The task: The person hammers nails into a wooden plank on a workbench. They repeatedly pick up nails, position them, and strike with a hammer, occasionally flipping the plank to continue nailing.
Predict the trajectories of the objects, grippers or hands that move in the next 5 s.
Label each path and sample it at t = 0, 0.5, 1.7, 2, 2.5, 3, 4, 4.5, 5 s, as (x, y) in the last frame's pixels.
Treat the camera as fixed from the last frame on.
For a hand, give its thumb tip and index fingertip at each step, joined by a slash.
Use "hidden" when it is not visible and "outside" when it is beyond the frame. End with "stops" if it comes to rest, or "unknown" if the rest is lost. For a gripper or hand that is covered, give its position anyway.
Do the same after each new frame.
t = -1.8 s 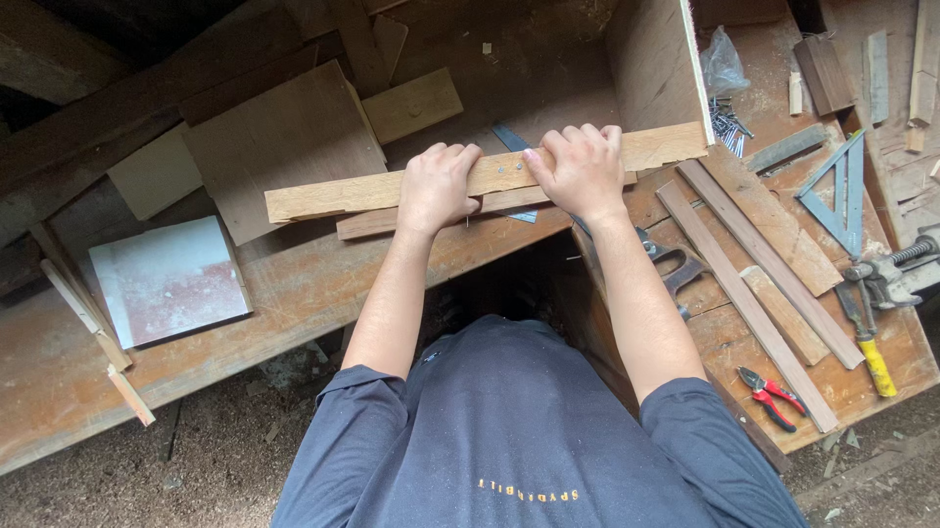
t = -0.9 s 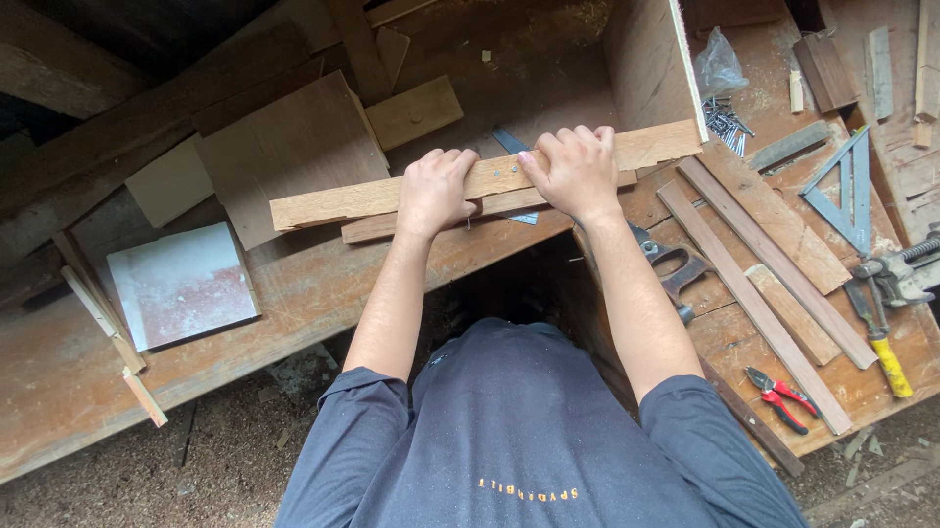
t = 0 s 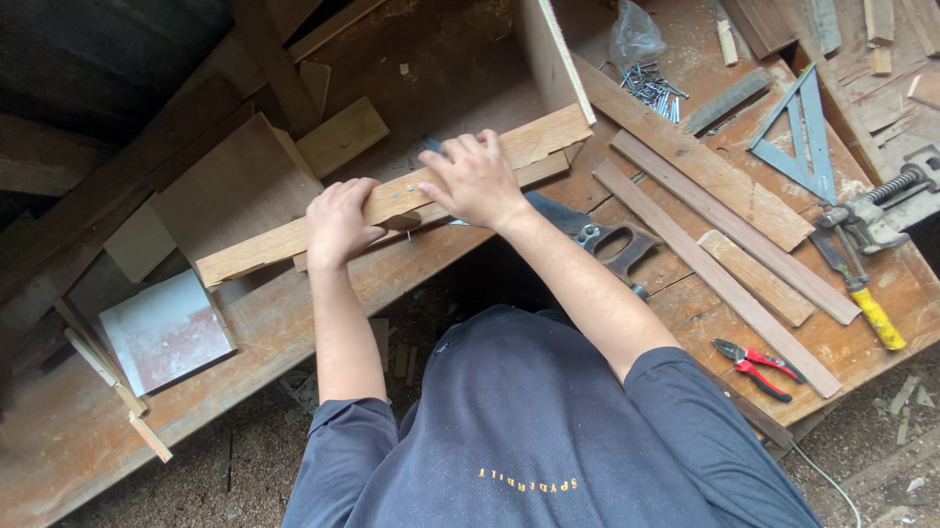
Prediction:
long light wooden plank with attached frame: (397, 197) (428, 203) stops
small steel nail: hidden hidden hidden hidden hidden (709, 139) (706, 143) (707, 146) (709, 169)
left hand: (379, 231)/(373, 191) (586, 168)/(595, 138) (700, 135)/(701, 123) (701, 127)/(702, 124) (694, 131)/(698, 123) (695, 142)/(699, 133) (697, 138)/(700, 125) (699, 139)/(703, 130) (695, 177)/(690, 170)
right hand: (416, 187)/(422, 153) (584, 176)/(582, 156) (716, 145)/(726, 136) (715, 148)/(728, 133) (710, 152)/(722, 135) (720, 140)/(724, 136) (718, 142)/(721, 141) (716, 149)/(720, 145) (729, 164)/(739, 160)

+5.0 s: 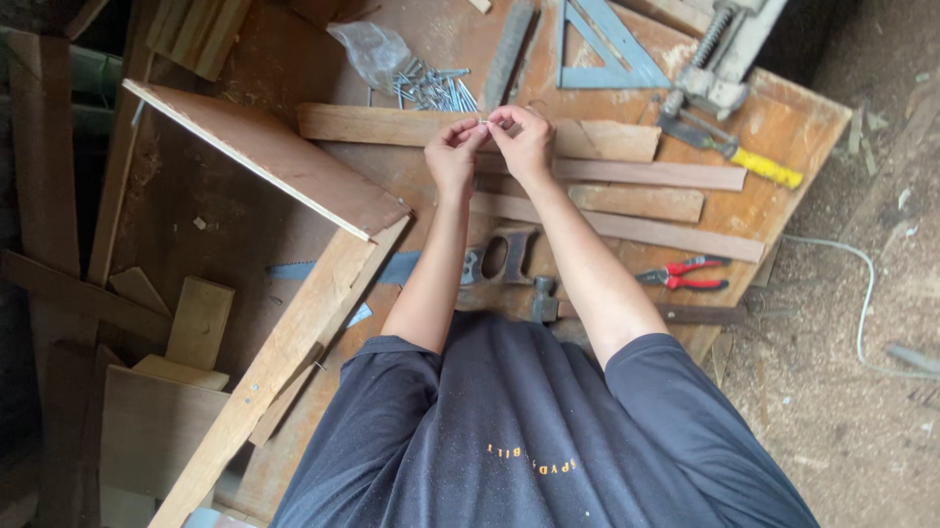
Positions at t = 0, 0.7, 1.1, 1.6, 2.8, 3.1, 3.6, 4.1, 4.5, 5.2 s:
claw hammer with dark wooden handle: (664, 312) (664, 312) (648, 311) (517, 380) outside outside outside outside outside outside
small steel nail: (482, 122) (554, 260) (549, 258) (395, 358) outside outside (141, 527) (151, 505) (154, 489) (159, 491)
left hand: (482, 126)/(475, 118) (551, 260)/(549, 245) (544, 260)/(545, 250) (399, 345)/(396, 336) (169, 495)/(152, 487) (183, 483)/(175, 473) (167, 483)/(158, 480) (179, 463)/(171, 464) (186, 449)/(179, 453) (187, 449)/(179, 454)
right hand: (488, 119)/(493, 112) (553, 289)/(562, 276) (571, 299)/(575, 274) (518, 359)/(507, 332) (178, 497)/(151, 482) (187, 489)/(158, 471) (187, 483)/(162, 461) (194, 493)/(181, 474) (197, 513)/(189, 493) (189, 524)/(166, 506)

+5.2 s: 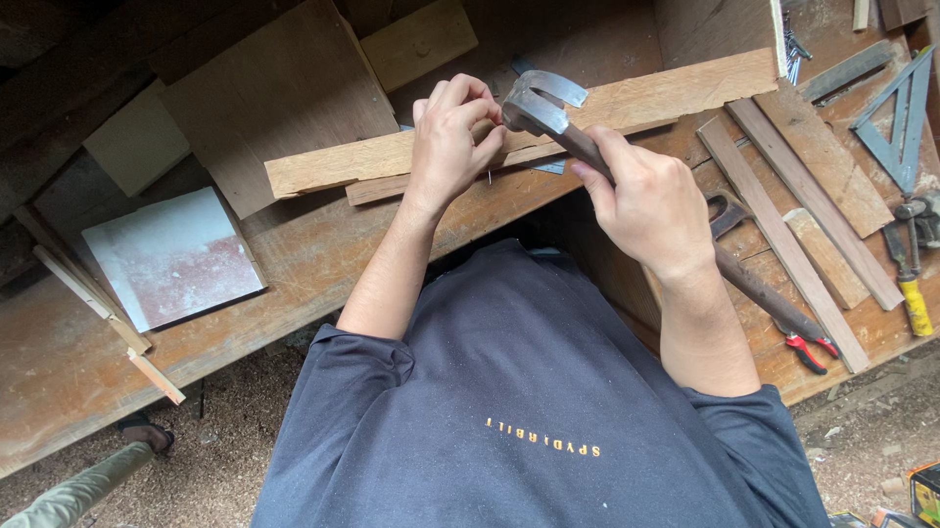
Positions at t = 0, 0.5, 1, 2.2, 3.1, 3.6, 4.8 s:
claw hammer with dark wooden handle: (646, 202) (637, 201) (618, 187) (621, 199) (609, 178) (613, 175) (673, 153)
left hand: (500, 128)/(495, 123) (498, 129)/(493, 123) (485, 117)/(485, 106) (492, 127)/(463, 107) (492, 144)/(476, 105) (498, 166)/(476, 104) (503, 123)/(498, 123)
right hand: (574, 164)/(590, 130) (569, 166)/(581, 135) (571, 167)/(582, 141) (558, 166)/(568, 134) (570, 162)/(586, 141) (578, 165)/(592, 140) (656, 172)/(661, 127)

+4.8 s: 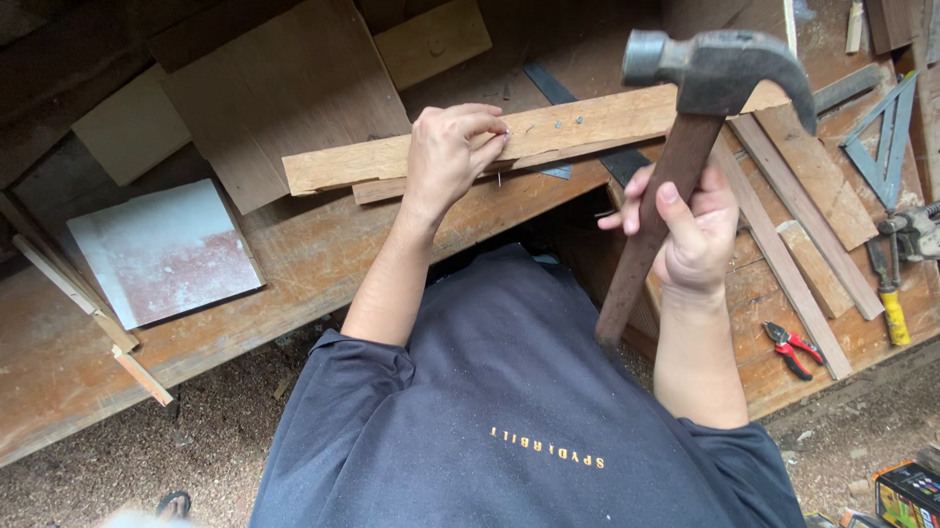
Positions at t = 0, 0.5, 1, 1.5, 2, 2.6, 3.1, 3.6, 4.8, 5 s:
claw hammer with dark wooden handle: (676, 173) (713, 170) (615, 187) (588, 218) (599, 216) (598, 178) (586, 161) (583, 186) (560, 196) (565, 192)
long light wooden plank with attached frame: (535, 132) (535, 132) (521, 136) (533, 133) (543, 127) (506, 120) (506, 120) (497, 123) (501, 115) (502, 117)
small steel nail: (507, 132) (504, 129) (480, 139) stops
small steel nail: (605, 213) (606, 209) (590, 212) hidden hidden (576, 228) (575, 234) (566, 240) stops
left hand: (506, 131)/(500, 130) (500, 130)/(495, 131) (467, 120)/(445, 130) (477, 118)/(452, 132) (482, 116)/(454, 135) (485, 118)/(472, 112) (469, 116)/(462, 122) (427, 104)/(412, 120) (434, 95)/(416, 131) (436, 96)/(417, 131)
right hand: (659, 191)/(665, 147) (713, 182)/(722, 141) (608, 226)/(614, 191) (577, 222)/(597, 194) (590, 230)/(603, 180) (594, 196)/(614, 147) (582, 186)/(601, 137) (578, 200)/(591, 148) (557, 208)/(560, 156) (560, 199)/(566, 147)

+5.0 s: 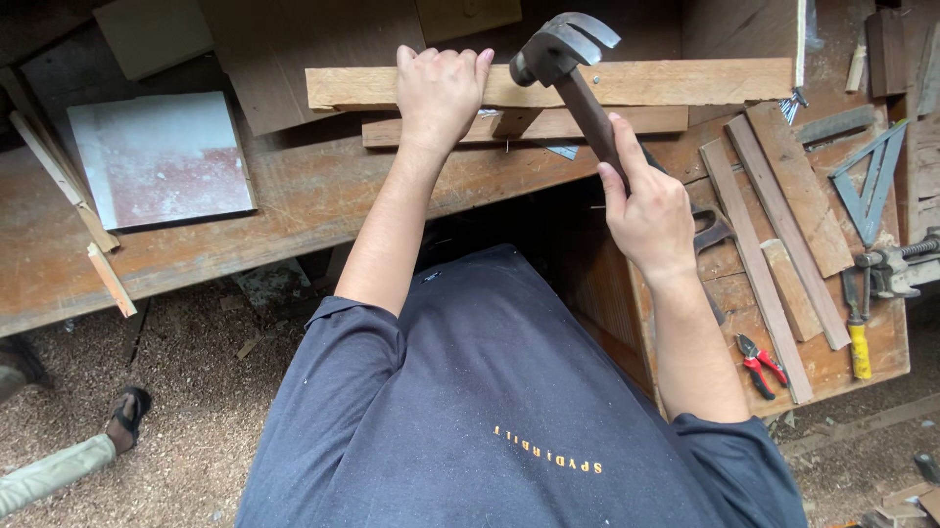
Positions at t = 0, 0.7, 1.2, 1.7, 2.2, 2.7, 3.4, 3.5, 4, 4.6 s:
claw hammer with dark wooden handle: (609, 157) (606, 170) (599, 153) (632, 135) (630, 135) (647, 142) (677, 142) (676, 139) (660, 164) (677, 149)
small steel nail: (547, 75) (547, 75) (547, 75) (547, 75) (547, 75) (547, 75) (574, 71) (570, 71) (555, 71) (552, 74)
left hand: (488, 50)/(461, 85) (489, 47)/(463, 83) (490, 46)/(463, 83) (488, 50)/(462, 87) (488, 46)/(462, 82) (487, 44)/(462, 81) (569, 78)/(562, 61) (568, 70)/(560, 67) (551, 67)/(534, 43) (552, 72)/(528, 41)
right hand: (602, 165)/(620, 109) (590, 174)/(602, 119) (592, 171)/(608, 116) (621, 161)/(654, 109) (622, 158)/(651, 106) (638, 157)/(664, 98) (669, 174)/(705, 123) (669, 172)/(703, 126) (648, 171)/(678, 114) (658, 154)/(694, 96)

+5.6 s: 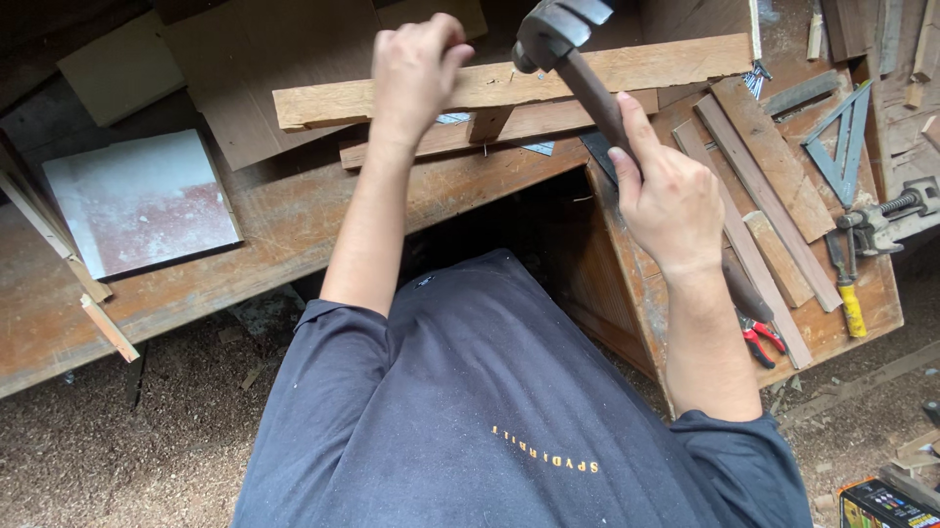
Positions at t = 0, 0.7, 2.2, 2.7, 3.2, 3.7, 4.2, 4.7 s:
claw hammer with dark wooden handle: (632, 147) (625, 151) (613, 151) (671, 103) (616, 167) (596, 130) (643, 117) (627, 167)
left hand: (472, 44)/(456, 45) (452, 44)/(430, 95) (447, 41)/(426, 91) stops
right hand: (613, 150)/(627, 87) (602, 147)/(605, 87) (594, 153)/(609, 95) (660, 129)/(709, 80) (589, 160)/(596, 106) (584, 142)/(607, 82) (633, 136)/(659, 81) (594, 160)/(599, 103)

